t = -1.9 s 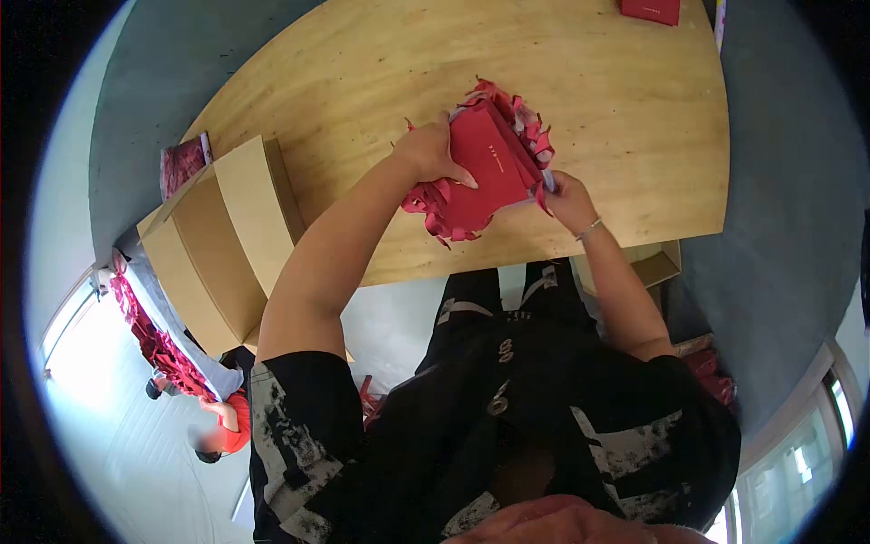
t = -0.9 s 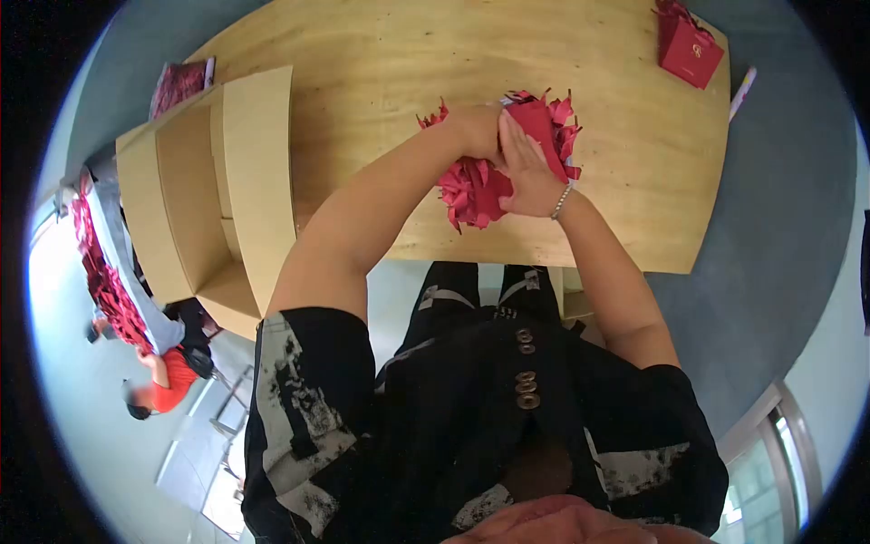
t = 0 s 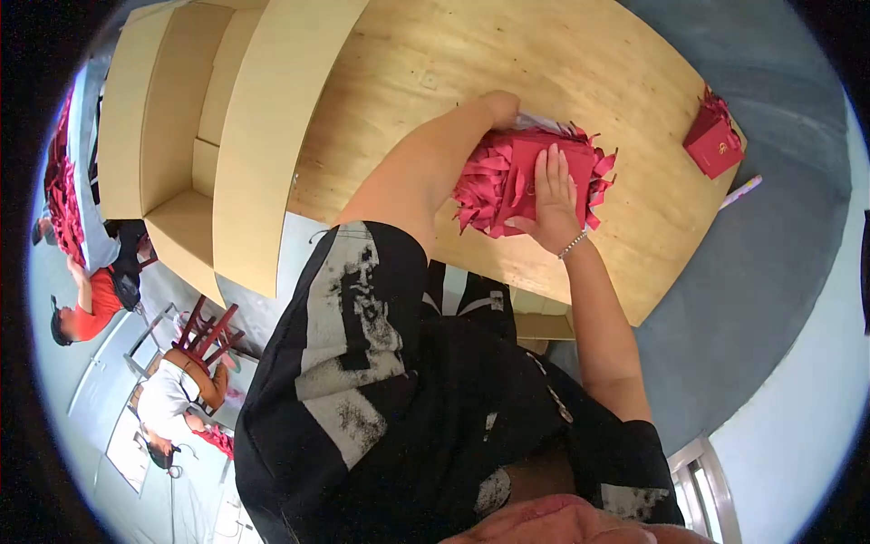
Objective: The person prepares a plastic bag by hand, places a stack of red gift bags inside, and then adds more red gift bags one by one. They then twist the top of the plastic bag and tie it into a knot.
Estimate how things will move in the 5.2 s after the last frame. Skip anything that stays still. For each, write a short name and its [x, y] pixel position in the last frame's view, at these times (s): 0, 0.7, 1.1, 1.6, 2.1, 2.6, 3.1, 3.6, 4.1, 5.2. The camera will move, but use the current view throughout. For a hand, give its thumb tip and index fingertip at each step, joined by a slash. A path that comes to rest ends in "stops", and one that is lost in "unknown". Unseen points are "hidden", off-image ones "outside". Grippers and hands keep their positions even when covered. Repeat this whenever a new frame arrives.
stack of red gift bags: [530, 180] [522, 178] [516, 177] [509, 178] [502, 180] [508, 181] [510, 181] [512, 182] [504, 180] [519, 179]
clear plastic bag: [536, 122] [512, 123] [517, 129] [509, 125] [504, 126] [498, 125] [487, 130] [500, 134] [425, 218] [462, 237]
left hand: [515, 124]/[510, 121] [480, 114]/[480, 111] [411, 167]/[409, 167] [491, 133]/[500, 126] [485, 129]/[482, 127] [475, 143]/[469, 137] [464, 139]/[459, 131] [456, 200]/[449, 196] [460, 207]/[466, 202] [456, 177]/[458, 177]

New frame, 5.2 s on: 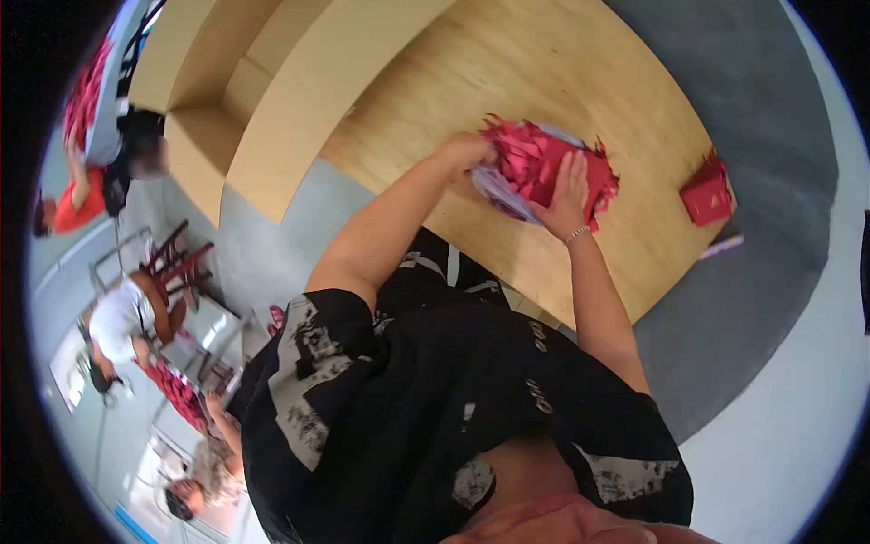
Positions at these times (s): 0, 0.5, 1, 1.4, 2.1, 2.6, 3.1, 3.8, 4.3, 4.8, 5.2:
stack of red gift bags: [548, 170] [580, 189] [563, 186] [565, 182] [561, 187] [566, 185] [566, 189] [571, 185] [581, 190] [570, 187] [570, 184]
clear plastic bag: [503, 193] [584, 173] [583, 204] [581, 200] [580, 207] [584, 188] [593, 198] [602, 200] [562, 170] [571, 185] [596, 201]
left hand: [494, 154]/[495, 155] [566, 175]/[557, 176] [537, 227]/[545, 150] [547, 197]/[564, 187] [543, 207]/[570, 162] [568, 193]/[575, 184] [569, 205]/[595, 168] [590, 202]/[601, 188] [560, 173]/[558, 164] [574, 194]/[570, 179] [589, 192]/[580, 169]
right hand: [531, 203]/[573, 152] [535, 199]/[571, 153] [546, 179]/[570, 149] [550, 187]/[563, 156] [546, 193]/[576, 156] [543, 197]/[552, 164] [548, 199]/[553, 172] [558, 178]/[570, 155] [562, 196]/[564, 177] [602, 205]/[603, 200] [643, 246]/[643, 245]

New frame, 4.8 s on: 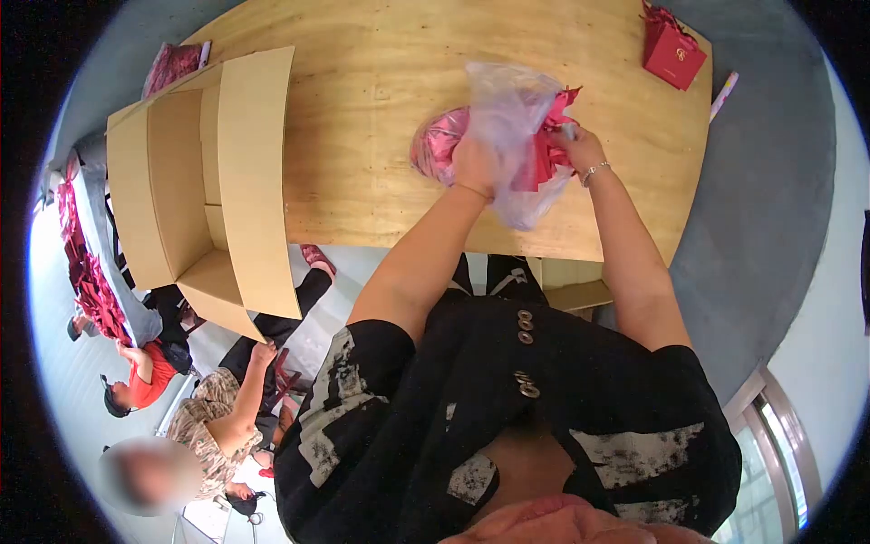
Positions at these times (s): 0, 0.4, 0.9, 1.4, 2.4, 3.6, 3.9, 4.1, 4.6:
stack of red gift bags: [500, 144] [494, 142] [492, 143] [480, 147] [495, 141] [504, 137] [498, 139] [487, 147] [496, 144]
clear plastic bag: [506, 139] [529, 141] [519, 134] [475, 136] [507, 123] [488, 119] [484, 114] [482, 114] [470, 114]
left hand: [509, 148]/[496, 136] [518, 137]/[493, 122] [493, 135]/[489, 124] [501, 135]/[501, 123] [511, 157]/[506, 129] [494, 126]/[491, 103] [487, 136]/[488, 116] [489, 132]/[495, 115] [492, 118]/[483, 91]
right hand: [554, 135]/[554, 130] [610, 155]/[609, 153] [683, 167]/[660, 105] [511, 128]/[497, 106] [489, 131]/[490, 126] [490, 206]/[508, 174] [487, 143]/[486, 133] [498, 115]/[500, 108] [497, 101]/[501, 94]

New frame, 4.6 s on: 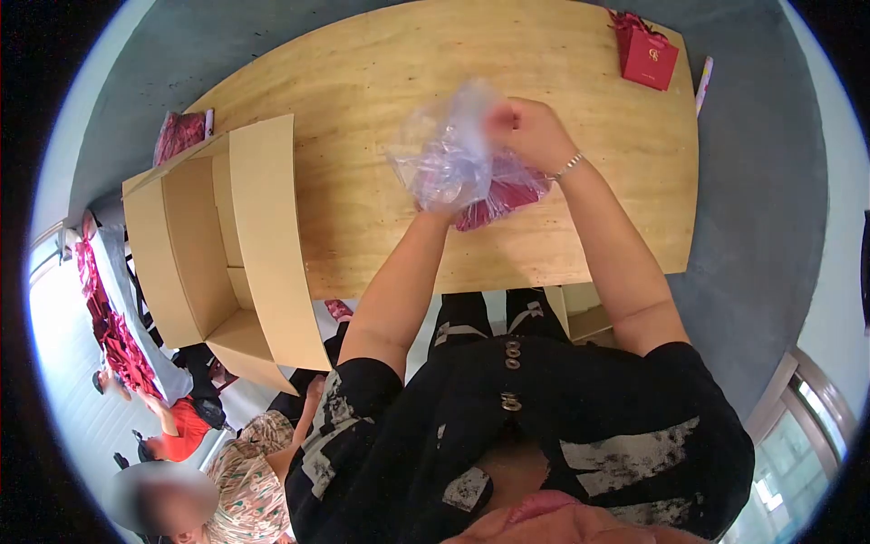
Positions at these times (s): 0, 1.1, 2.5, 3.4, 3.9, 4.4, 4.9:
stack of red gift bags: [492, 184] [500, 167] [516, 216] [507, 236] [503, 251] stops
clear plastic bag: [462, 160] [463, 158] [502, 213] [487, 234] [484, 252] stops
left hand: [484, 160]/[472, 136] [453, 148]/[462, 136] [443, 187]/[451, 183] [441, 212]/[438, 206] [439, 249]/[438, 242] [421, 253]/[431, 248] [439, 258]/[434, 256]
right hand: [482, 146]/[486, 138] [547, 196]/[545, 192] [544, 211]/[568, 178] [444, 202]/[450, 203] [439, 239]/[440, 228] [440, 238]/[444, 230] [476, 215]/[478, 212]

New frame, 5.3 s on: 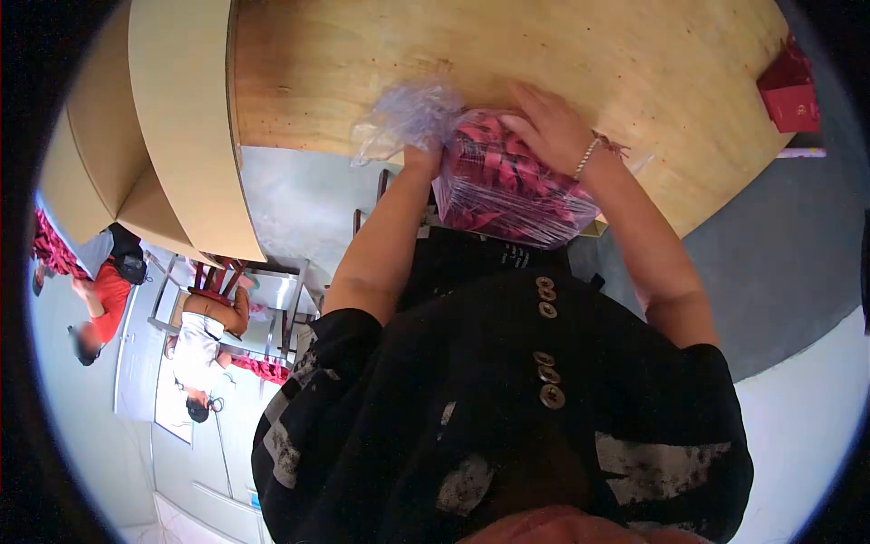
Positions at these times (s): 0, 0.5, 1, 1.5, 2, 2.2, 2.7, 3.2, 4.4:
stack of red gift bags: [517, 180] [512, 183] [521, 168] [520, 156] [526, 149] [524, 161] [537, 154] [548, 154] [516, 184]
clear plastic bag: [496, 169] [488, 176] [504, 161] [504, 150] [509, 142] [509, 154] [514, 146] [531, 147] [500, 177]
left hand: [423, 112]/[437, 108] [400, 124]/[417, 113] [414, 102]/[419, 99] [437, 90]/[430, 93] [446, 86]/[450, 86] [448, 89]/[452, 90] [445, 87]/[434, 84] [430, 89]/[425, 88] [423, 175]/[420, 148]
right hand: [503, 129]/[505, 94] [479, 141]/[482, 105] [560, 208]/[577, 183] [592, 192]/[588, 174] [600, 183]/[645, 176] [571, 167]/[619, 151] [497, 186]/[519, 146] [481, 176]/[493, 133] [513, 162]/[522, 128]

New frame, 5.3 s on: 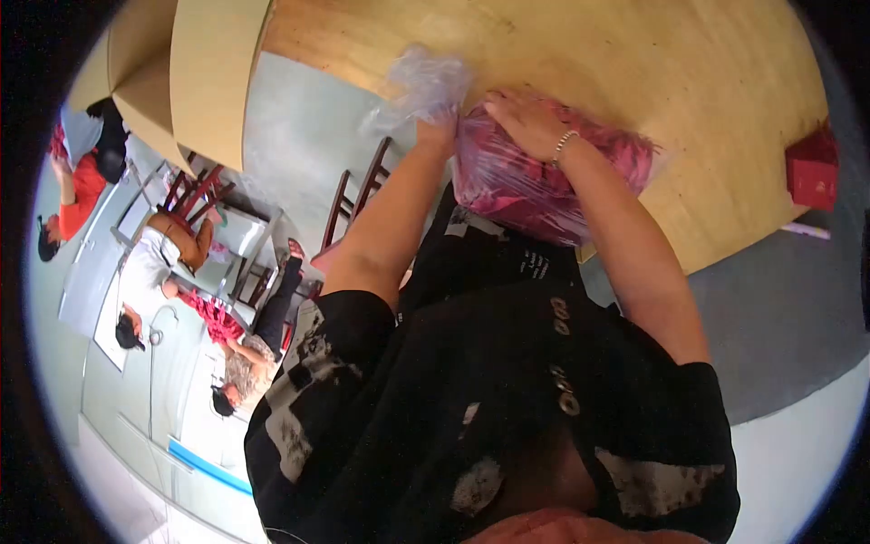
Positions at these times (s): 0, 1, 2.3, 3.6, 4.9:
stack of red gift bags: [546, 171] [538, 167] [521, 178] [546, 99] [633, 118]
clear plastic bag: [523, 160] [502, 159] [490, 152] [631, 146] [669, 159]
left hand: [459, 113]/[454, 104] [420, 114]/[413, 106] [433, 127]/[442, 106] [633, 191]/[660, 144] [657, 188]/[680, 150]
right hand: [489, 115]/[487, 97] [441, 164]/[441, 89] [456, 135]/[454, 125] [630, 152]/[640, 116] [640, 172]/[670, 120]

